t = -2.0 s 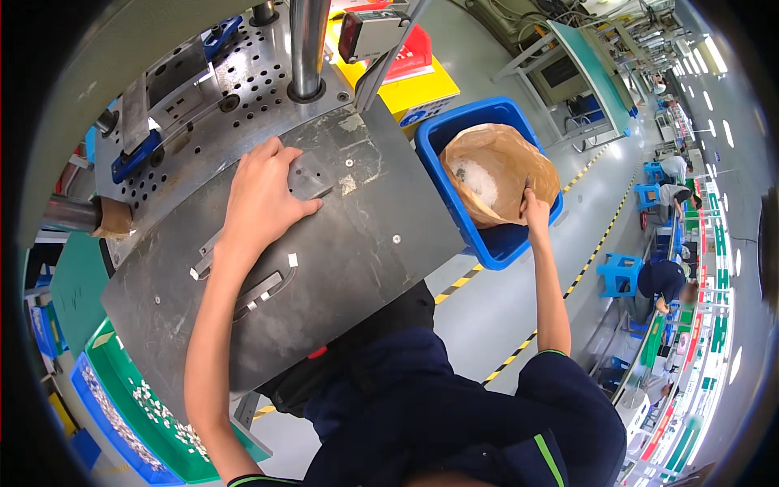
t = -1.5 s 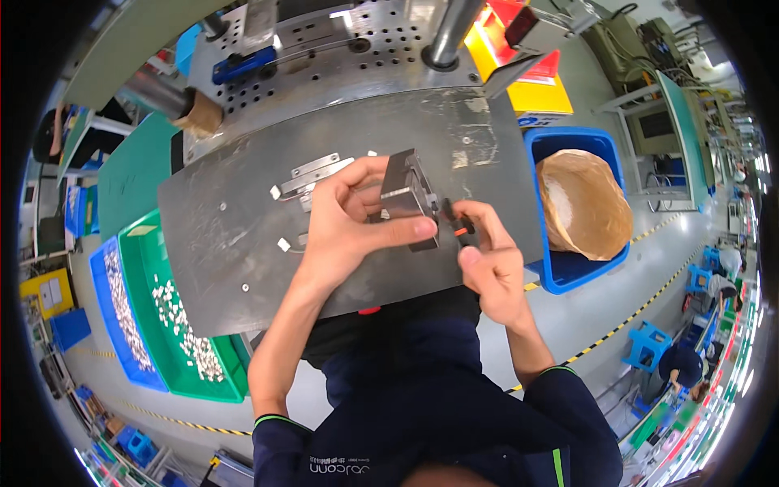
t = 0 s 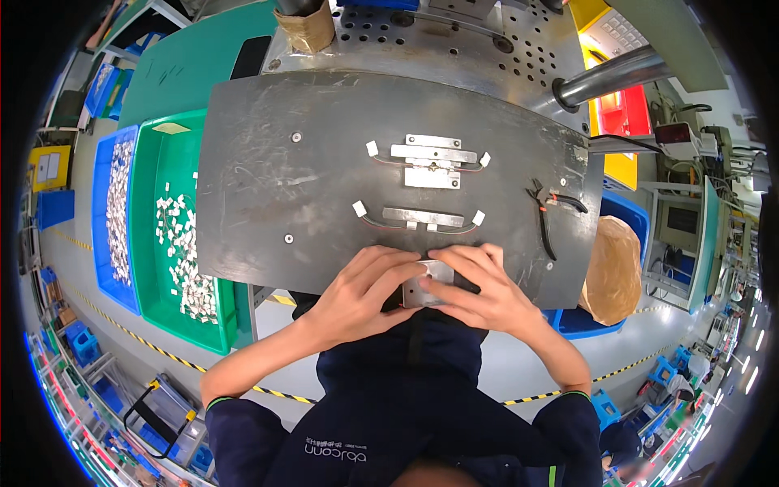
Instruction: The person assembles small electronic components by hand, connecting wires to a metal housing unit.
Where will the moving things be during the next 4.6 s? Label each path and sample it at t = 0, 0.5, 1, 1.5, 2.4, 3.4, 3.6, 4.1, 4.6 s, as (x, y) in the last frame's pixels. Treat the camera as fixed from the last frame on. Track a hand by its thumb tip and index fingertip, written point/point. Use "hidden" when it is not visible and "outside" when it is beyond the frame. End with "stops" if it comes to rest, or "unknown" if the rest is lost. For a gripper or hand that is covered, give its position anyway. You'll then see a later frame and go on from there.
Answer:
steel mold top block: (426, 284) (442, 157) (437, 165) outside outside hidden hidden hidden hidden
steel mold base: (432, 164) (432, 164) (466, 76) (489, 13) hidden hidden hidden hidden hidden
metal bar fixture with wires: (433, 153) (433, 153) (402, 155) hidden hidden hidden hidden hidden hidden
short wire with white connectors: (376, 223) (376, 223) (376, 223) (376, 223) (376, 223) (376, 223) (376, 223) (376, 223) (384, 258)
left hand: (411, 304)/(425, 262) (423, 185)/(435, 122) (419, 196)/(431, 135) (490, 14)/outside (424, 140)/(433, 140) (305, 306)/(296, 298) (300, 296)/(297, 293) (352, 234)/(350, 221) (365, 258)/(361, 253)
right hand: (441, 308)/(424, 279) (451, 196)/(440, 159) (443, 198)/(448, 138) (513, 9)/outside outside (508, 325)/(509, 330) (502, 307)/(499, 316) (436, 334)/(447, 334) (405, 345)/(413, 341)

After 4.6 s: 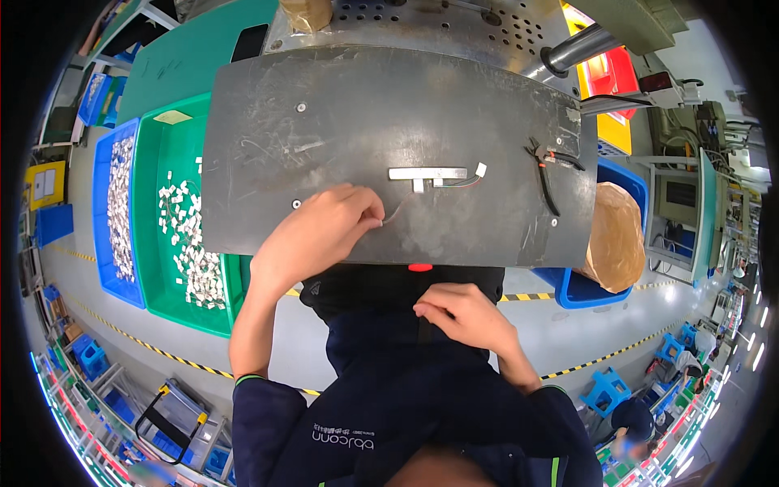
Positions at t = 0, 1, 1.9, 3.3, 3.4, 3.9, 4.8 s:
metal bar fixture with wires: (427, 174) (431, 174) (430, 175) (430, 167) (426, 167) (435, 171) (426, 90)
short wire with white connectors: (392, 214) (441, 227) (426, 214) (419, 198) (414, 197) (415, 205) (405, 115)
left hand: (372, 222)/(368, 218) (404, 185)/(406, 172) (414, 192)/(408, 182) (404, 183)/(402, 173) (403, 183)/(401, 172) (405, 184)/(405, 171) (421, 96)/(419, 84)
right hand: (416, 312)/(424, 309) (443, 206)/(441, 198) (435, 183)/(458, 189) (455, 172)/(452, 163) (451, 183)/(453, 153) (536, 149)/(531, 134) (438, 100)/(436, 85)

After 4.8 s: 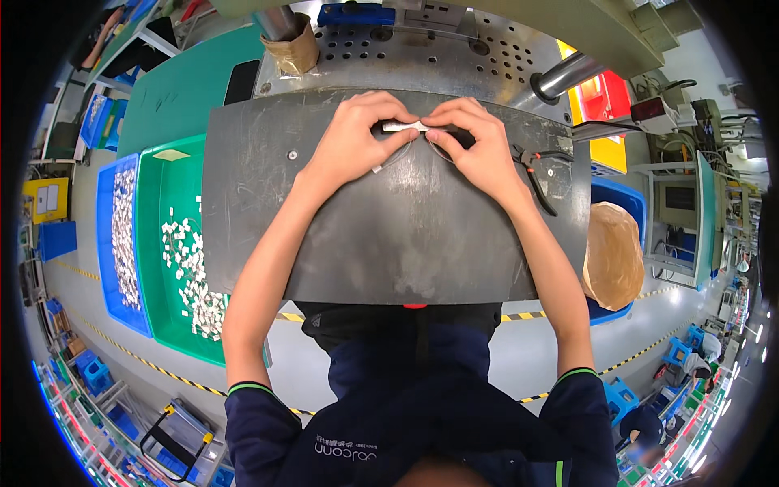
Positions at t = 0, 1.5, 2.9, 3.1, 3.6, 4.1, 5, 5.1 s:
left hand: (412, 134)/(409, 122) (395, 142)/(396, 136) (403, 143)/(401, 136) stops
right hand: (429, 136)/(426, 121) (448, 148)/(451, 137) (451, 146)/(453, 139) (465, 146)/(470, 138) (440, 148)/(447, 138) (437, 144)/(443, 136) stops

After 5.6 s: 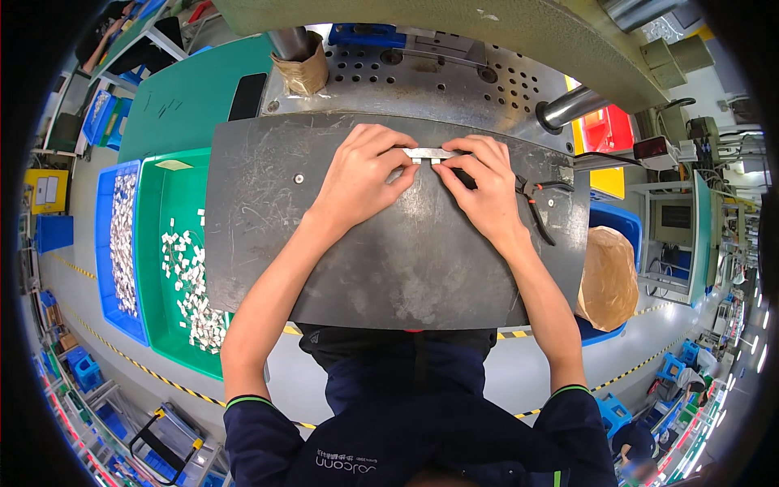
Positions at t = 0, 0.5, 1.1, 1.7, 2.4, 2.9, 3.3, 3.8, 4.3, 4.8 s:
steel mold top block: hidden hidden (468, 16) (453, 16) (434, 250) (530, 159) stops
metal bar fixture with wires: hidden hidden hidden hidden hidden (431, 186) (429, 186) (440, 189) (425, 246) (420, 248)
left hand: (409, 167)/(404, 165) (409, 167)/(405, 163) (411, 161)/(407, 154) (401, 156)/(400, 133) (392, 264)/(403, 224) (401, 220)/(398, 174) (392, 193)/(400, 172) (396, 182)/(404, 175) (388, 256)/(393, 239) (389, 153)/(402, 142)
right hand: (439, 169)/(448, 164) (439, 169)/(448, 163) (440, 146)/(449, 119) (452, 3)/outside (425, 270)/(432, 221) (513, 169)/(535, 142) (458, 196)/(451, 175) (484, 183)/(469, 181) (455, 257)/(452, 237) (457, 154)/(450, 141)

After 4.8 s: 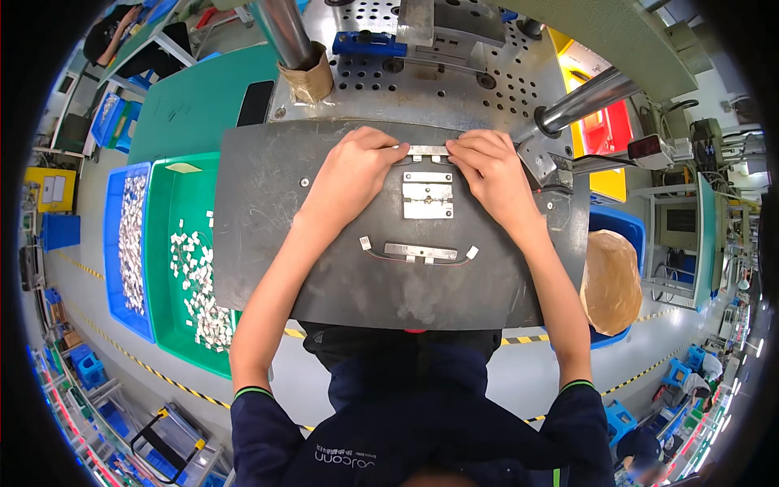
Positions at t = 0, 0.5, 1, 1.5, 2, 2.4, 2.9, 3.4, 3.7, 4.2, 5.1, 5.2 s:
steel mold top block: (536, 162) (536, 162) (536, 162) (536, 162) (536, 162) (536, 162) (520, 181) (518, 201) (517, 201) (511, 198) (516, 241) (495, 248)
black and orange cutting pliers: (547, 191) (547, 191) (547, 191) (547, 191) (547, 191) (540, 207) (569, 226) (541, 222) (635, 273) (617, 285) (594, 283) (557, 289)
metal bar fixture with wires: (427, 151) (430, 185) (429, 189) (428, 185) (428, 183) (435, 188) stops
left hand: (391, 157)/(403, 147) (409, 200)/(420, 181) (404, 202)/(422, 184) (398, 189)/(414, 173) (410, 189)/(407, 177) (436, 184)/(435, 163) (500, 192)/(519, 157) (498, 217)/(518, 179) (498, 219)/(518, 180) (493, 215)/(504, 174) (516, 268)/(511, 213) (497, 278)/(495, 216)
right hand: (457, 158)/(450, 145) (453, 204)/(445, 184) (451, 204)/(438, 184) (451, 192)/(442, 171) (427, 191)/(428, 182) (512, 218)/(543, 171) (548, 239)/(563, 236) (530, 233)/(542, 243) (617, 268)/(597, 278) (619, 285)/(605, 294) (588, 297)/(568, 319) (542, 304)/(530, 317)

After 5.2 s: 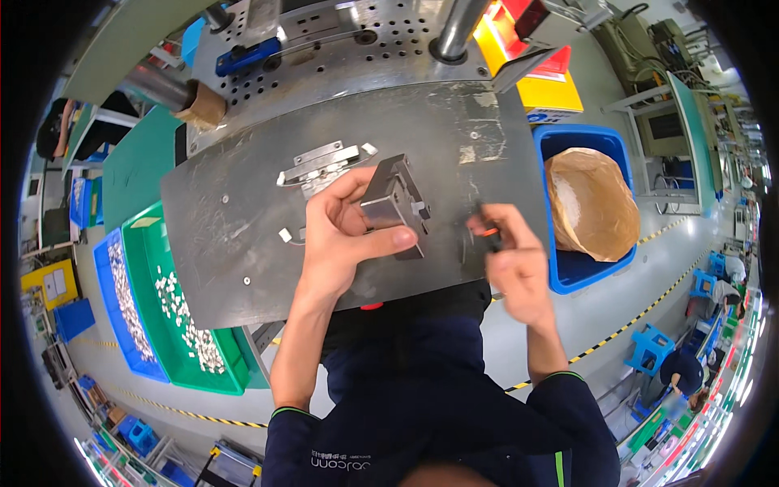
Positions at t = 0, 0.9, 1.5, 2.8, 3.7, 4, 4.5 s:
steel mold top block: (396, 205) (346, 307) (366, 282) (346, 170) (334, 9) (330, 4) (329, 5)
black and orange cutting pliers: (489, 231) (610, 248) (460, 155) stops
left hand: (413, 237)/(398, 171) (349, 320)/(337, 283) (366, 307)/(357, 261) (341, 196)/(332, 146) (319, 151)/(322, 143) (327, 146)/(331, 137) (327, 144)/(334, 136)
right hand: (490, 252)/(488, 270) (618, 228)/(608, 234) (436, 235)/(424, 211) (370, 193)/(354, 146) (334, 19)/outside (331, 7)/outside outside

